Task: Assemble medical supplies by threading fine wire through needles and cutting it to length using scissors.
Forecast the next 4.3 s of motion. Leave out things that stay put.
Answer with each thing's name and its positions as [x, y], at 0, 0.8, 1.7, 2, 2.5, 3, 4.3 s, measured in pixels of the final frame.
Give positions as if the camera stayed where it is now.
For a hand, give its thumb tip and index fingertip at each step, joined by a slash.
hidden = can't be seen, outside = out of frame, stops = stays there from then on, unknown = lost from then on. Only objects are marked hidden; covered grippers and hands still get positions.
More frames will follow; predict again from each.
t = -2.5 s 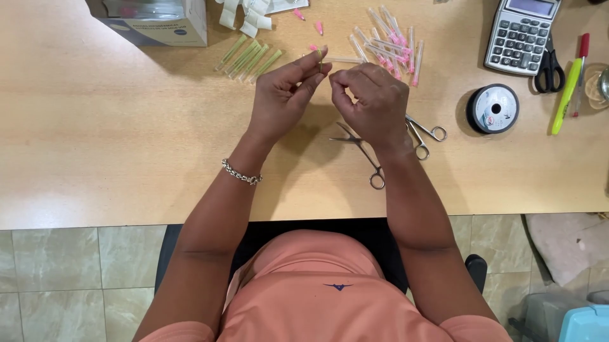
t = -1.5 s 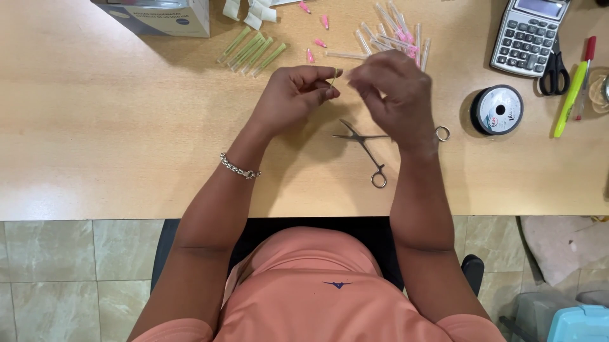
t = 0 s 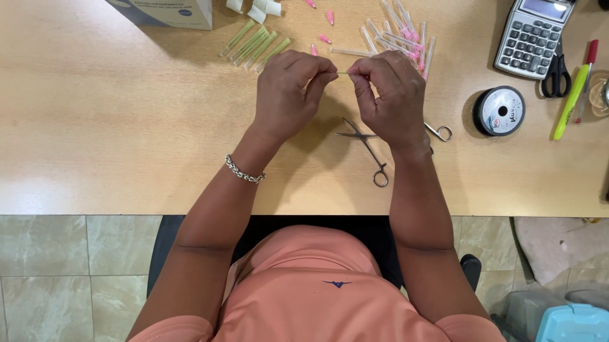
coiled green thread with needle: [343, 73] [321, 77] [394, 49] [402, 47] [365, 61] [351, 65] [341, 70]
clear plastic needle cap: [349, 51] [349, 51] [349, 51] [366, 56] [345, 65] [337, 69] [336, 70]
left hand: [332, 70]/[329, 72] [325, 82]/[320, 92] [331, 71]/[331, 66] [354, 62]/[350, 53] [335, 71]/[350, 61] [333, 75]/[347, 64] [335, 69]/[339, 69]
right hand: [356, 69]/[355, 73] [332, 89]/[322, 67] [401, 46]/[400, 51] [412, 46]/[410, 48] [376, 58]/[374, 61] [362, 62]/[360, 63] [345, 66]/[349, 63]

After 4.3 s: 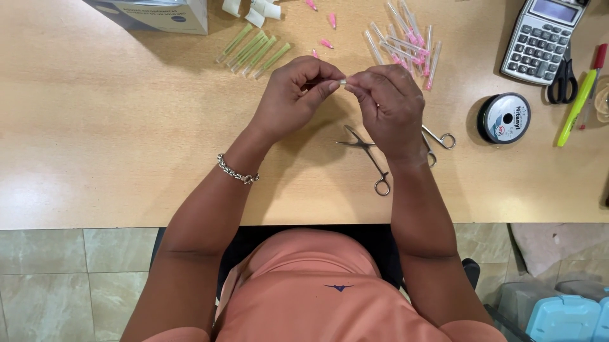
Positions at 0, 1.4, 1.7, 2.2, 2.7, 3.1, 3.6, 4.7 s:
coiled green thread with needle: [344, 84] [344, 100] [345, 102] [345, 101] [345, 101] [349, 94] [353, 84] [350, 81]
clear plastic needle cap: [339, 85] [337, 99] [338, 101] [340, 100] [341, 101] [345, 95] [349, 86] [348, 83]
left hand: [337, 83]/[341, 82] [334, 95]/[336, 91] [335, 98]/[337, 95] [337, 100]/[339, 95] [339, 102]/[340, 97] [342, 101]/[345, 94] [344, 88]/[351, 81] [342, 86]/[352, 73]
right hand: [348, 80]/[352, 77] [339, 103]/[345, 82] [341, 105]/[346, 91] [342, 102]/[349, 96] [343, 100]/[351, 98] [345, 96]/[350, 96] [352, 84]/[369, 73] [352, 78]/[359, 78]

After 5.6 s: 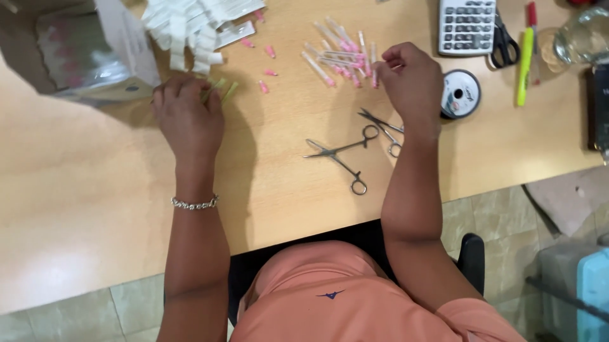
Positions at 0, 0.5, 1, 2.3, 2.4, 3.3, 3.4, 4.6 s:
black spool of green line: [460, 94] [460, 94] [460, 94] [456, 95] [456, 93] [389, 92] [384, 93] [397, 88]
pink-hub needle: [375, 80] [389, 68] [312, 131] [335, 125] stops
clear plastic needle cap: [374, 61] [341, 93] [307, 126] hidden hidden [284, 91] stops
left hand: [212, 95]/[207, 86] [260, 98]/[247, 81] [305, 130]/[311, 120] [307, 126]/[306, 113] [309, 124]/[307, 112] [385, 140]/[385, 104] [375, 135]/[378, 112] [343, 118]/[356, 102]
right hand: [379, 66]/[384, 60] [383, 71]/[381, 64] [319, 129]/[323, 136] [432, 117]/[487, 86] [434, 110]/[495, 68] [384, 129]/[412, 55] [379, 130]/[406, 57] [422, 94]/[431, 69]

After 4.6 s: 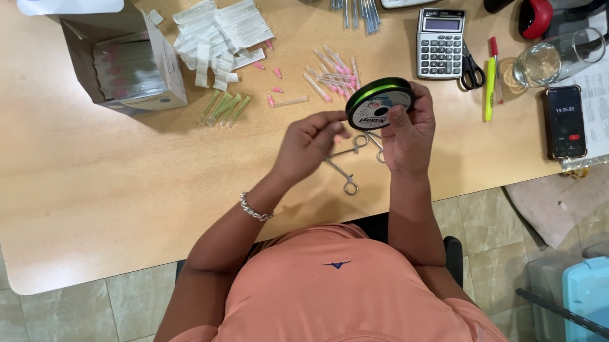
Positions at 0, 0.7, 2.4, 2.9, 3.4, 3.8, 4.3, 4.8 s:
black spool of green line: [381, 104] [371, 101] [363, 174] [367, 181] [425, 126] [421, 104] stops
small steel scissors: [376, 141] [376, 141] [376, 141] [376, 141] [376, 141] [376, 141] [386, 142] [409, 132]
left hand: [337, 125]/[347, 113] [188, 86]/[195, 84] unknown
right hand: [398, 107]/[404, 89] [399, 99]/[393, 87] [344, 155]/[342, 159] [348, 159]/[345, 160] [408, 108]/[412, 107] [428, 83]/[434, 84] [400, 156]/[404, 145] [401, 138]/[405, 141]

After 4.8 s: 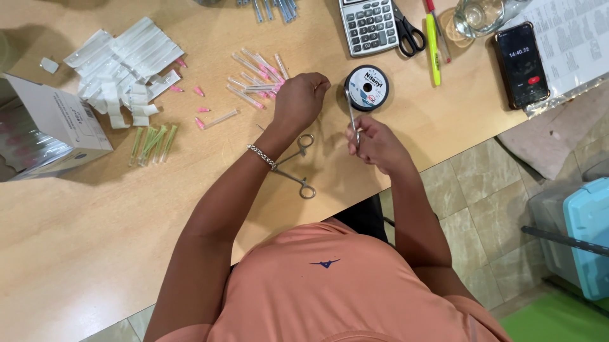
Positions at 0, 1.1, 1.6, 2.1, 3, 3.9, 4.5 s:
small steel scissors: [353, 122] [336, 131] [287, 137] stops
pink-hub needle: [261, 127] [261, 127] [261, 127] [244, 124] [194, 115] [192, 119] [207, 118]
length of thin green line: hidden [304, 105] [292, 127] [278, 132] [248, 144] [240, 149] [244, 140]
left hand: [325, 86]/[329, 85] [279, 101]/[284, 100] [278, 128]/[276, 117] [274, 144]/[278, 144] [197, 111]/[193, 100] [195, 114]/[191, 108] [206, 113]/[204, 104]
right hand: [347, 130]/[352, 131] [311, 126]/[321, 111] [305, 124]/[312, 120] [407, 84]/[415, 84] [271, 146]/[270, 152] [266, 148]/[264, 159] [235, 148]/[256, 124]

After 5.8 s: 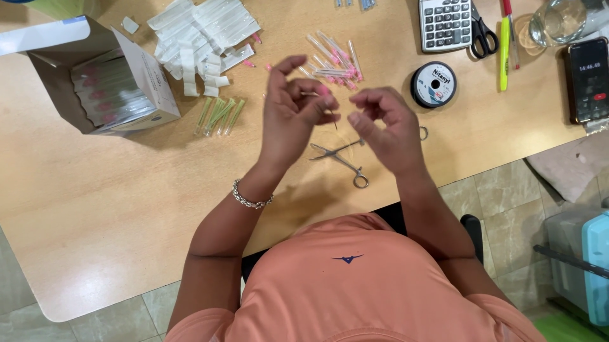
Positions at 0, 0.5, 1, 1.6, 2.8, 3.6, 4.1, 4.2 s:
pink-hub needle: [326, 98] [342, 107] [336, 100] [341, 104] stops
length of thin green line: [346, 141] [343, 145] [334, 156] [339, 151] [344, 144] [345, 97] stops
left hand: [332, 99]/[306, 62] [344, 109]/[342, 95] [339, 103]/[336, 91] [344, 107]/[341, 96] [347, 110]/[346, 99] stops
right hand: [349, 115]/[352, 102] [436, 59]/[443, 57] [380, 88]/[375, 73] [425, 51]/[420, 40] [351, 86]/[352, 84] stops

